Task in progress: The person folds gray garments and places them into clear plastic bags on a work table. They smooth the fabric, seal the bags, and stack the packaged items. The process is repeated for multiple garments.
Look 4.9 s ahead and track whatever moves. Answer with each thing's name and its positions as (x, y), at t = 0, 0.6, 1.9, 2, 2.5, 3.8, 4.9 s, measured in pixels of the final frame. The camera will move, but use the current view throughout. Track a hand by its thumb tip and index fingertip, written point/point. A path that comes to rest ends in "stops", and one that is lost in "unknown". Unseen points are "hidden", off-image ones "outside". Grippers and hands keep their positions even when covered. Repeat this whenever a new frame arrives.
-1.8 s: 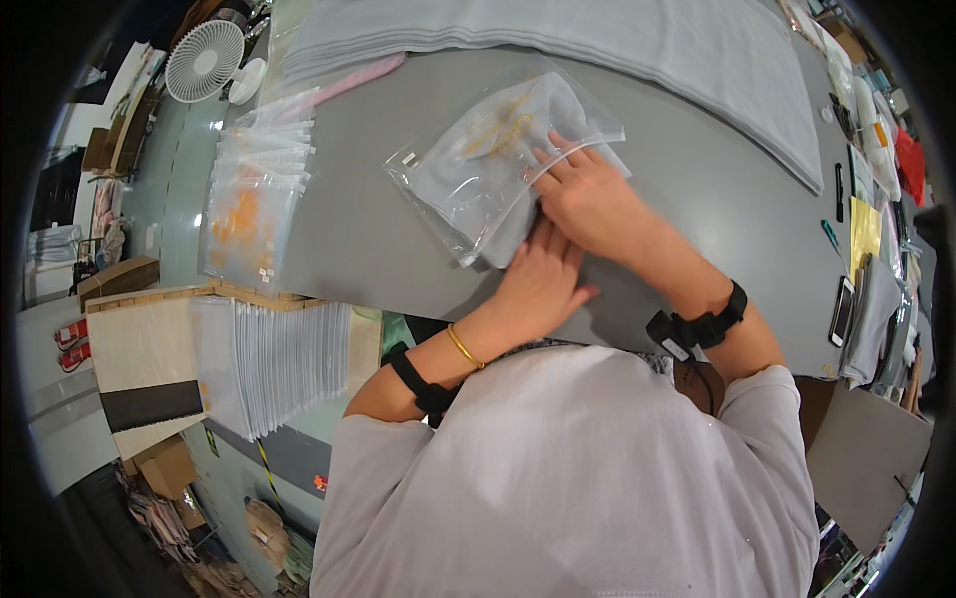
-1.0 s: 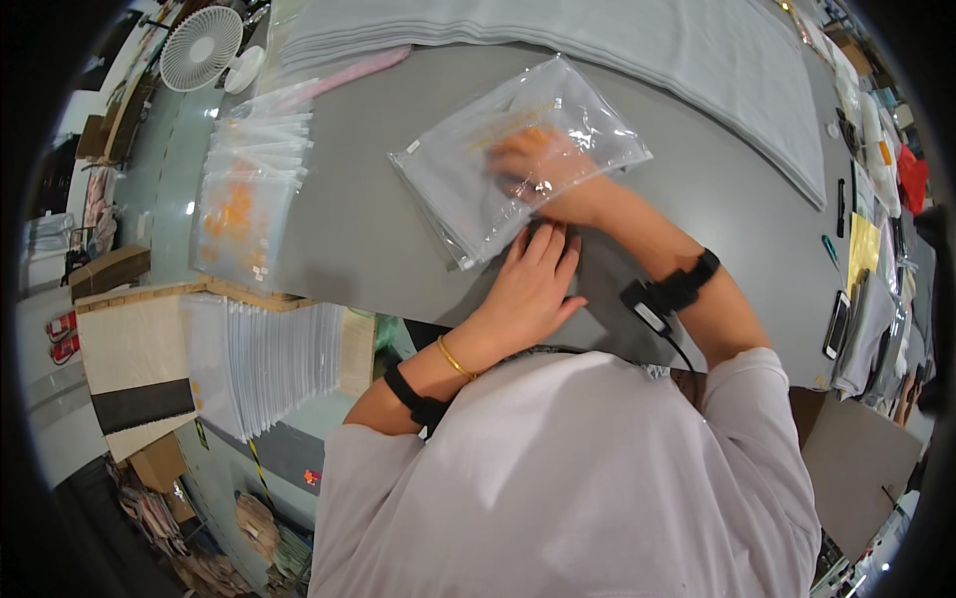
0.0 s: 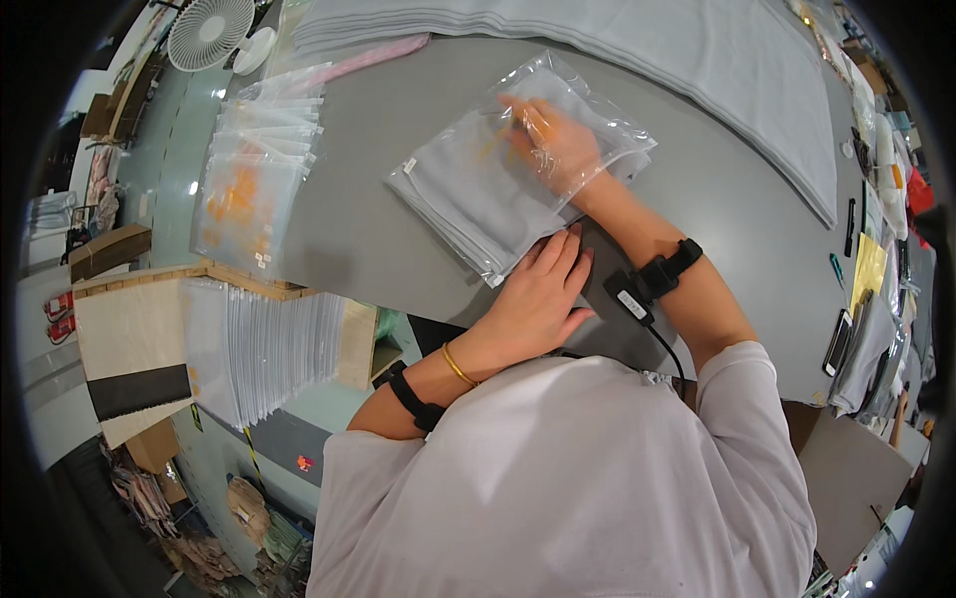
clear plastic zip bag with gold logo: (518, 164) (521, 165) (524, 168) (531, 172) (520, 178) (527, 177) (508, 184)
left hand: (587, 314)/(588, 254) (589, 314)/(588, 253) (588, 309)/(588, 257) (573, 323)/(581, 296) (359, 180)/(388, 158) (406, 174)/(412, 135) (471, 155)/(475, 111)
right hand: (511, 140)/(505, 111) (523, 157)/(524, 113) (489, 175)/(482, 129) (496, 194)/(479, 160) (438, 212)/(442, 195) (448, 234)/(431, 190) (464, 240)/(442, 201)

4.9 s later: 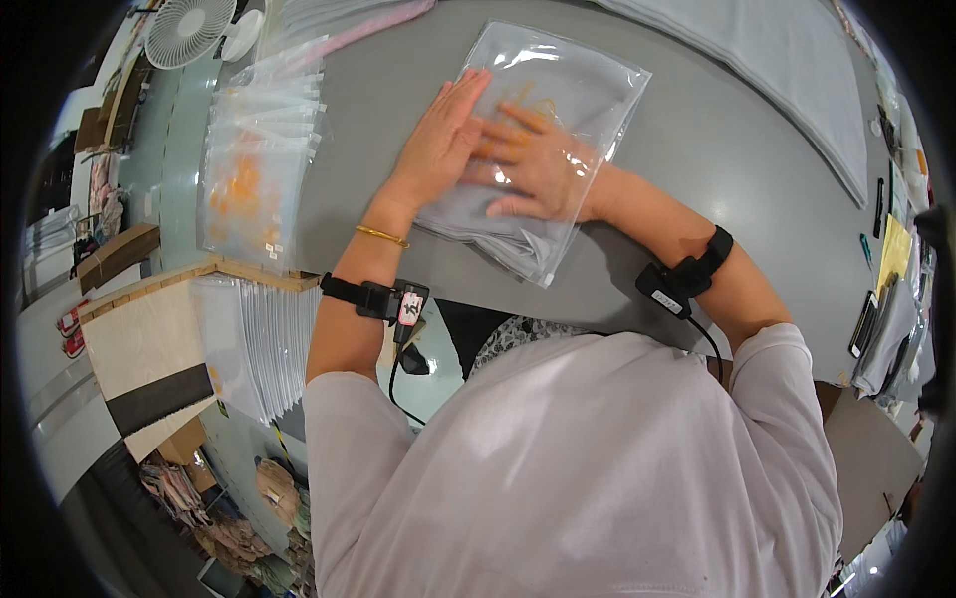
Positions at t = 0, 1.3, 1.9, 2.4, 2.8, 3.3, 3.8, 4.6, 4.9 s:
clear plastic zip bag with gold logo: (535, 152) (514, 146) (511, 150) (510, 159) (490, 159) (483, 155) (494, 147) (496, 149) (485, 172)
folded gray garment: (535, 157) (515, 149) (512, 153) (510, 162) (491, 162) (484, 158) (495, 151) (496, 152) (487, 175)
left hand: (494, 124)/(493, 75) (364, 185)/(389, 145) (360, 178)/(401, 132) (467, 184)/(477, 139) (521, 214)/(536, 165) (502, 284)/(509, 251) (474, 286)/(472, 279) (468, 288)/(464, 290) (495, 283)/(481, 263)
right hand: (490, 215)/(463, 174) (484, 233)/(432, 205) (468, 227)/(420, 217) (519, 280)/(479, 273) (525, 286)/(499, 261) (591, 159)/(581, 117) (511, 277)/(506, 270) (584, 198)/(573, 193) (634, 158)/(628, 150)

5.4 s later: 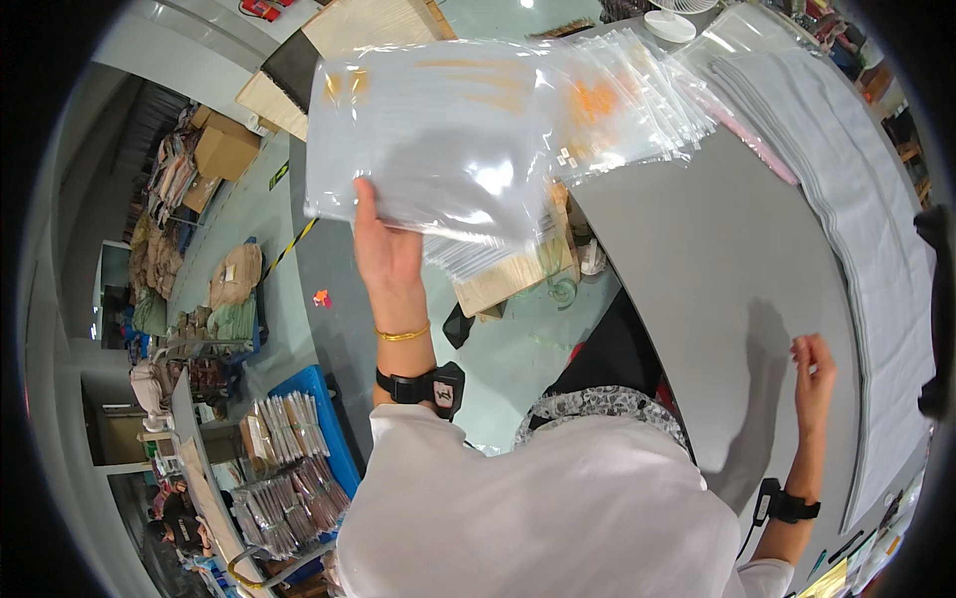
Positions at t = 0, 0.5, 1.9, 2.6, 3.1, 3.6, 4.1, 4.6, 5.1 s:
clear plastic zip bag with gold logo: (430, 142) (418, 155) (433, 166) (444, 177) (449, 187) (445, 184) (465, 178) (514, 170) (723, 309)
folded gray garment: (430, 145) (418, 158) (433, 168) (444, 180) (449, 189) (446, 186) (464, 181) (513, 173) (721, 310)
left hand: (363, 180)/(382, 165) (431, 156)/(421, 127) (375, 181)/(401, 186) (386, 195)/(407, 198) (393, 195)/(405, 197) (393, 199)/(402, 201) (423, 142)/(417, 134) (449, 122)/(461, 112) (806, 298)/(813, 295)
right hand: (800, 339)/(799, 345) (782, 349)/(779, 362) (422, 167)/(417, 126) (431, 181)/(425, 142) unknown

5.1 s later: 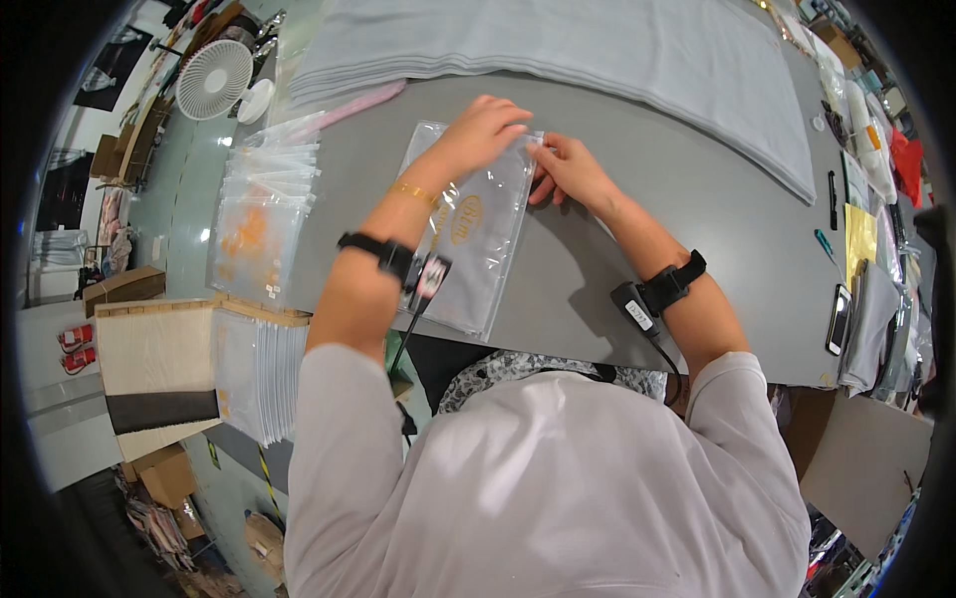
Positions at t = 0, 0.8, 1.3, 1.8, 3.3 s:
clear plastic zip bag with gold logo: (468, 227) (464, 212) (456, 209) (479, 214) (461, 215)
folded gray garment: (468, 230) (464, 215) (457, 212) (477, 217) (461, 218)
left hand: (512, 131)/(519, 118) (394, 181)/(392, 156) (433, 237)/(419, 200) (385, 215)/(384, 176) (467, 231)/(455, 180)
right hand: (529, 149)/(526, 158) (532, 206)/(529, 205) (503, 215)/(512, 185) (459, 238)/(429, 210) (490, 265)/(479, 179)

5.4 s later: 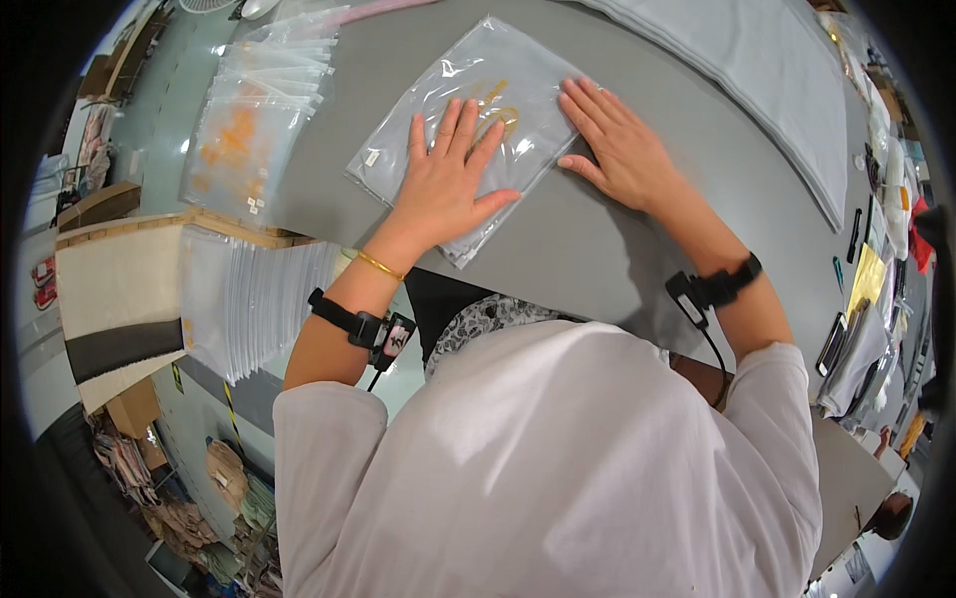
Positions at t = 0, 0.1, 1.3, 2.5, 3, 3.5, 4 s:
clear plastic zip bag with gold logo: (475, 138) (474, 138) (477, 118) (308, 296) (200, 295) stops
folded gray garment: (475, 141) (474, 141) (477, 121) (310, 298) (201, 296) stops
left hand: (510, 192)/(499, 124) (509, 192)/(499, 123) (471, 209)/(459, 165) (284, 370)/(302, 316) (207, 336)/(238, 305) (265, 256)/(300, 275) (630, 4)/(635, 43)
right hand: (582, 155)/(585, 102) (563, 155)/(564, 94) (563, 122)/(552, 70) (436, 246)/(392, 199) (452, 234)/(417, 190) (751, 118)/(755, 111) (811, 145)/(807, 131)

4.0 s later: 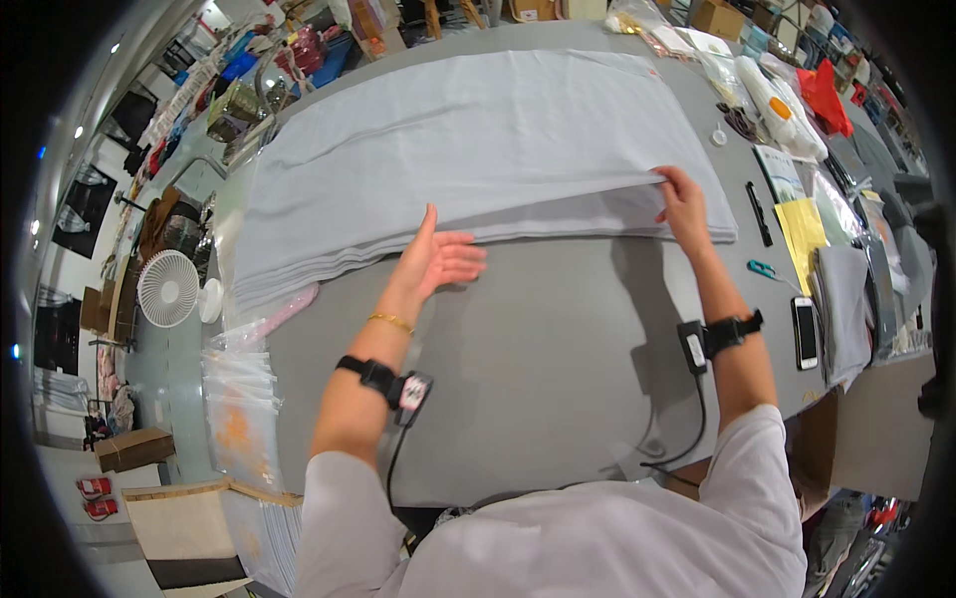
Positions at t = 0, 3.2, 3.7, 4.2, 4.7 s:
gray garment with red tag: (478, 135) (328, 211) (493, 374) (477, 337) (479, 365)
right hand: (661, 185)/(650, 175) (875, 165)/(879, 145) (700, 471)/(702, 465) (631, 279)/(641, 284) (665, 375)/(665, 367)

